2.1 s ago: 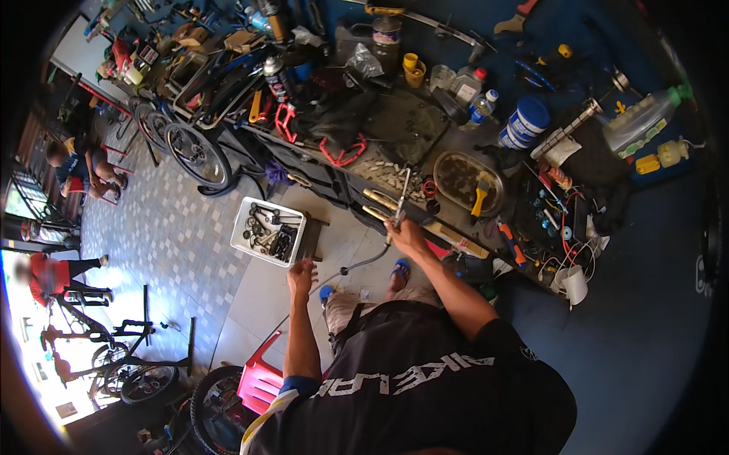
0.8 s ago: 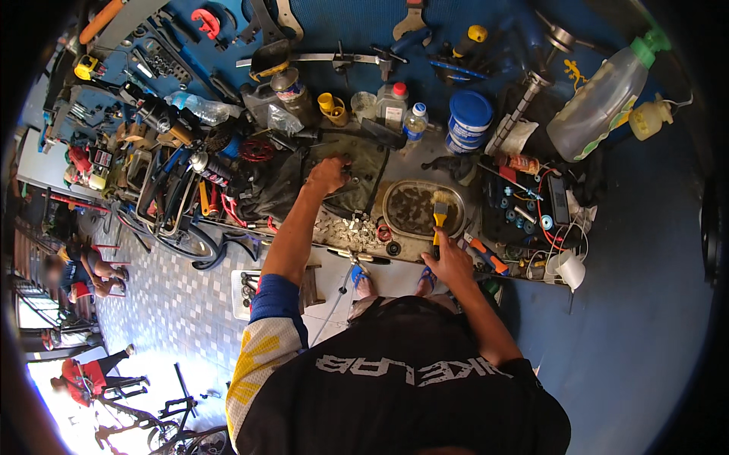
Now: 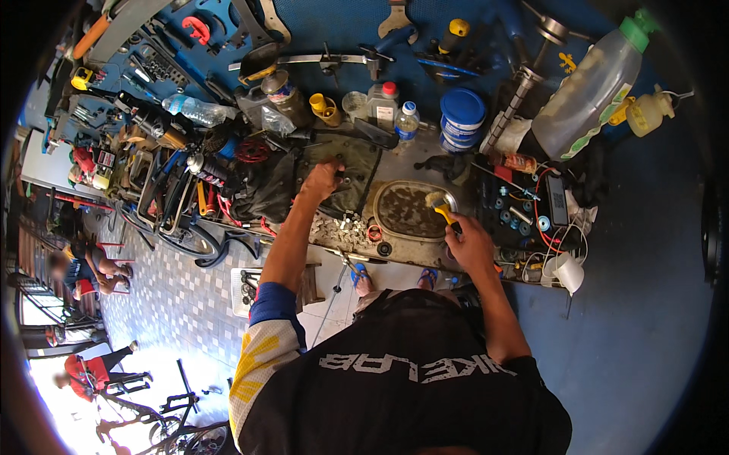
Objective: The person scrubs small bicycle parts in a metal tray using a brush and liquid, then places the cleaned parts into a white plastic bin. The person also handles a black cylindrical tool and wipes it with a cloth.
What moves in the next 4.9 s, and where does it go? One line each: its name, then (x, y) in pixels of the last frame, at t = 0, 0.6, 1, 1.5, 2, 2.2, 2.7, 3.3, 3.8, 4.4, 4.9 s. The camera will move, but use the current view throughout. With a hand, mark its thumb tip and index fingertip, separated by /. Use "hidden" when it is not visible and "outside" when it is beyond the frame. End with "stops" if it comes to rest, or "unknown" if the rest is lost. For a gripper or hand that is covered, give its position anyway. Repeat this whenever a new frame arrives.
small dark metal ring: (341, 172) (353, 162) (410, 202) (405, 194) (407, 193) (404, 196) (405, 200) (402, 200) (394, 202) (398, 200) (400, 206)
left hand: (337, 177)/(342, 166) (348, 168)/(359, 160) (407, 205)/(412, 197) (403, 198)/(405, 192) (405, 197)/(407, 189) (404, 199)/(404, 192) (408, 202)/(403, 193) (404, 204)/(398, 196) (396, 206)/(392, 198) (401, 207)/(396, 198) (402, 208)/(402, 202)
right hand: (448, 230)/(453, 214) (436, 220)/(443, 210) (442, 198)/(442, 203) (432, 201)/(435, 207) (438, 198)/(435, 205) (438, 207)/(437, 204) (426, 201)/(431, 201) (430, 195)/(438, 201) (439, 206)/(449, 207) (422, 200)/(428, 201) (441, 213)/(450, 211)

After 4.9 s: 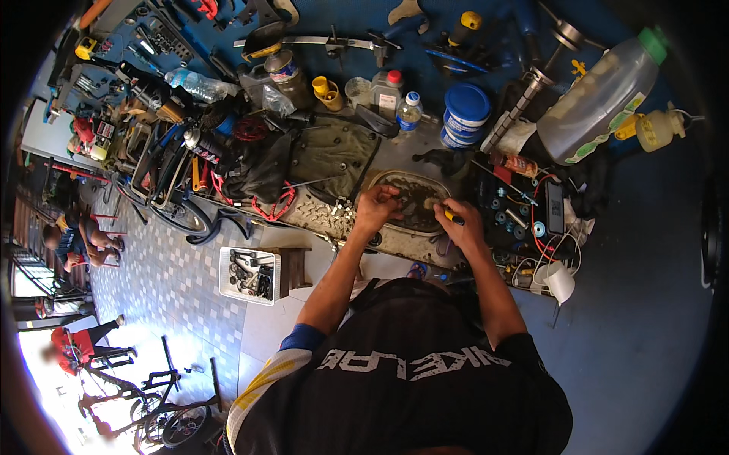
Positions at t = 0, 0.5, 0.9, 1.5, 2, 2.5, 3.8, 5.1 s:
yellow-handled brush: (445, 212) (449, 210) (440, 204) (446, 201) (445, 214) (443, 199) (439, 196) (441, 224)
small dark metal ring: (395, 197) (404, 193) (404, 188) (400, 186) (400, 185) (405, 189) (394, 182) (400, 193)
left hand: (397, 199)/(397, 193) (403, 198)/(406, 187) (400, 194)/(401, 183) (398, 191)/(397, 180) (402, 186)/(399, 179) (403, 190)/(406, 183) (393, 184)/(393, 172) (396, 197)/(402, 186)
right hand: (435, 208)/(445, 207) (438, 206)/(444, 207) (427, 195)/(430, 199) (431, 192)/(432, 194) (434, 210)/(442, 207) (430, 189)/(435, 197) (425, 188)/(427, 190) (432, 226)/(439, 220)

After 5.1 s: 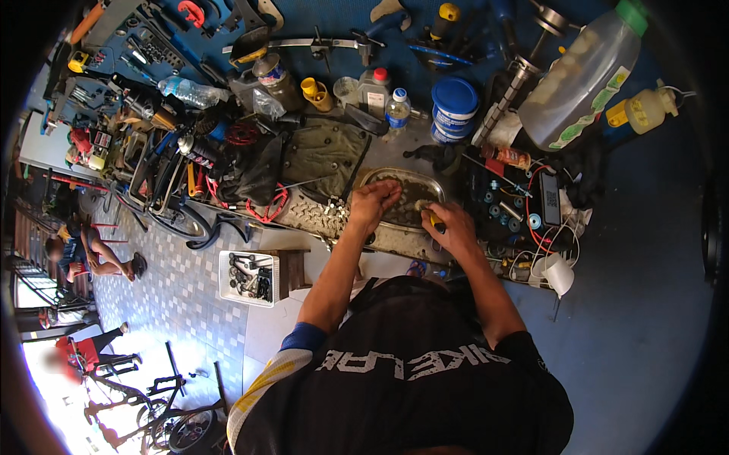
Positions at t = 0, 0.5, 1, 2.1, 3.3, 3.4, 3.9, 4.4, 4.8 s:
yellow-handled brush: (433, 216) (436, 216) (429, 189) (449, 203) (438, 196) (440, 197) (430, 197) (424, 206) (424, 206)
small dark metal ring: (391, 188) (394, 190) (390, 179) (407, 186) (387, 190) (389, 189) (380, 194) (392, 155) (387, 194)
left hand: (387, 192)/(393, 181) (392, 188)/(393, 172) (393, 189)/(392, 161) (398, 198)/(414, 182) (391, 197)/(386, 187) (391, 196)/(385, 186) (384, 195)/(378, 188) (394, 164)/(392, 151) (387, 203)/(381, 195)
right hand: (424, 219)/(431, 212) (428, 218)/(434, 212) (415, 185)/(417, 191) (440, 199)/(441, 198) (424, 195)/(421, 193) (425, 195)/(422, 192) (419, 194)/(419, 190) (454, 209)/(450, 193) (418, 265)/(414, 253)

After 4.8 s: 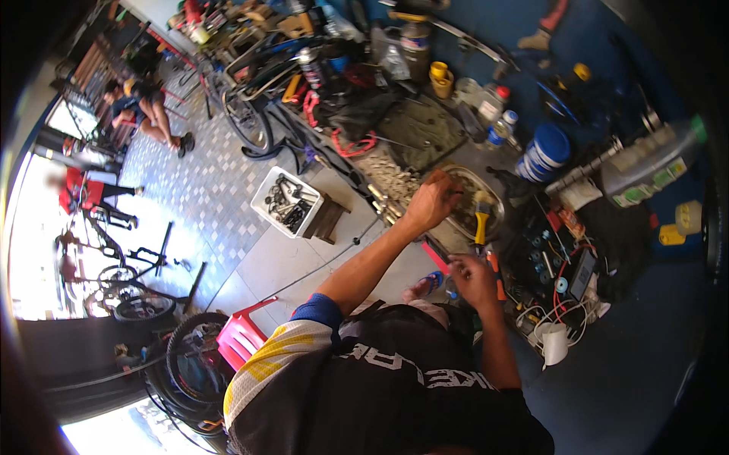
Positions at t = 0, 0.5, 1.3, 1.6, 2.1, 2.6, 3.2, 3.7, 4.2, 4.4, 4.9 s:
metal air blow gun with hose: (380, 210) (402, 199) (285, 216) (246, 287) (243, 284) (236, 280) (232, 277) (319, 277) (357, 270) (386, 249) (403, 221)
small dark metal ring: (458, 191) (252, 266) (236, 274) (250, 266) (253, 265) (251, 265) (245, 266) (266, 243) (268, 236) (277, 250) (344, 201)
left hand: (454, 198)/(453, 189) (256, 262)/(255, 263) (234, 274)/(236, 272) (249, 265)/(251, 264) (253, 264)/(254, 263) (251, 265)/(252, 265) (245, 267)/(243, 263) (267, 244)/(267, 243) (275, 238)/(270, 233) (283, 249)/(281, 247) (342, 200)/(342, 196)
right hand: (451, 266)/(452, 254) (385, 199)/(405, 200) (289, 227)/(302, 221) (255, 291)/(265, 283) (251, 288)/(262, 285) (244, 285)/(255, 283) (238, 280)/(250, 277) (326, 278)/(337, 278) (363, 276)/(374, 272) (391, 260)/(402, 250) (392, 223)/(395, 232)

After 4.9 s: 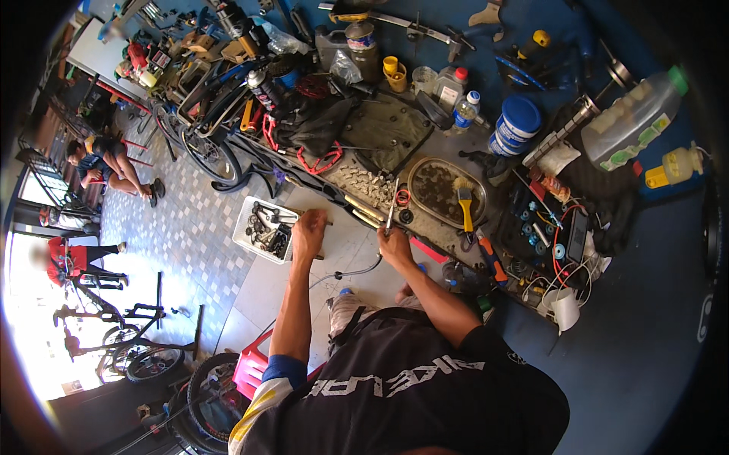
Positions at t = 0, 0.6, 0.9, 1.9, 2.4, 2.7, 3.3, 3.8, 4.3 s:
yellow-handled brush: (466, 206) (466, 206) (466, 206) (471, 195) (483, 192) (485, 202) (477, 208) stops
small dark metal ring: (325, 217) (387, 114) hidden hidden hidden hidden hidden hidden hidden
small black metal ring: hidden hidden hidden (446, 161) (448, 172) (444, 179) (445, 189) (441, 194) (445, 189)
left hand: (323, 217)/(322, 213) (390, 119)/(392, 116) (399, 119)/(402, 115) (444, 166)/(444, 155) (447, 175)/(447, 166) (443, 182)/(442, 174) (444, 192)/(443, 182) (447, 199)/(442, 190) (443, 190)/(449, 187)
right hand: (377, 229)/(383, 237) (417, 263)/(422, 258) (439, 250)/(446, 244) (469, 200)/(479, 196) (475, 180)/(474, 188) (473, 188)/(474, 196) (467, 199)/(467, 194) (463, 209)/(473, 206) (467, 208)/(475, 206)

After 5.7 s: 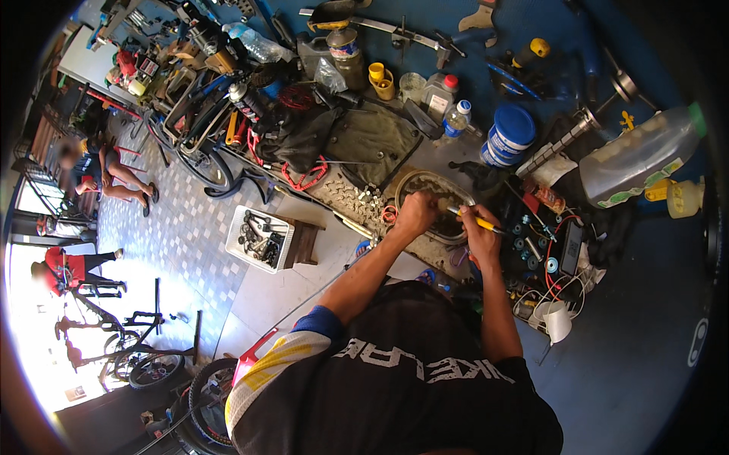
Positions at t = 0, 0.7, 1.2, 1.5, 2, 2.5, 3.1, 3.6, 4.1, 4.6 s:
metal air blow gun with hose: (374, 240) (374, 240) (374, 240) (374, 240) (374, 240) (374, 240) hidden hidden (395, 225) (276, 253)
yellow-handled brush: (474, 220) (471, 221) (453, 227) stops
small black metal ring: (437, 204) (440, 201) (436, 207) (439, 190) (454, 205) (456, 198) (472, 181) (433, 189) (252, 307) (244, 312)
left hand: (439, 209)/(435, 203) (440, 208)/(440, 197) (438, 209)/(440, 199) (442, 196)/(439, 187) (452, 207)/(451, 206) (452, 196)/(451, 197) (470, 190)/(466, 177) (432, 199)/(426, 188) (256, 304)/(253, 299) (247, 315)/(245, 312)
right hand: (463, 207)/(467, 217) (461, 217)/(467, 213) (467, 233)/(462, 216) (478, 234)/(476, 218) (459, 205)/(457, 204) (459, 196)/(459, 195) (494, 208)/(488, 201) (413, 284)/(411, 276) (376, 222)/(382, 225) (277, 272)/(289, 259)

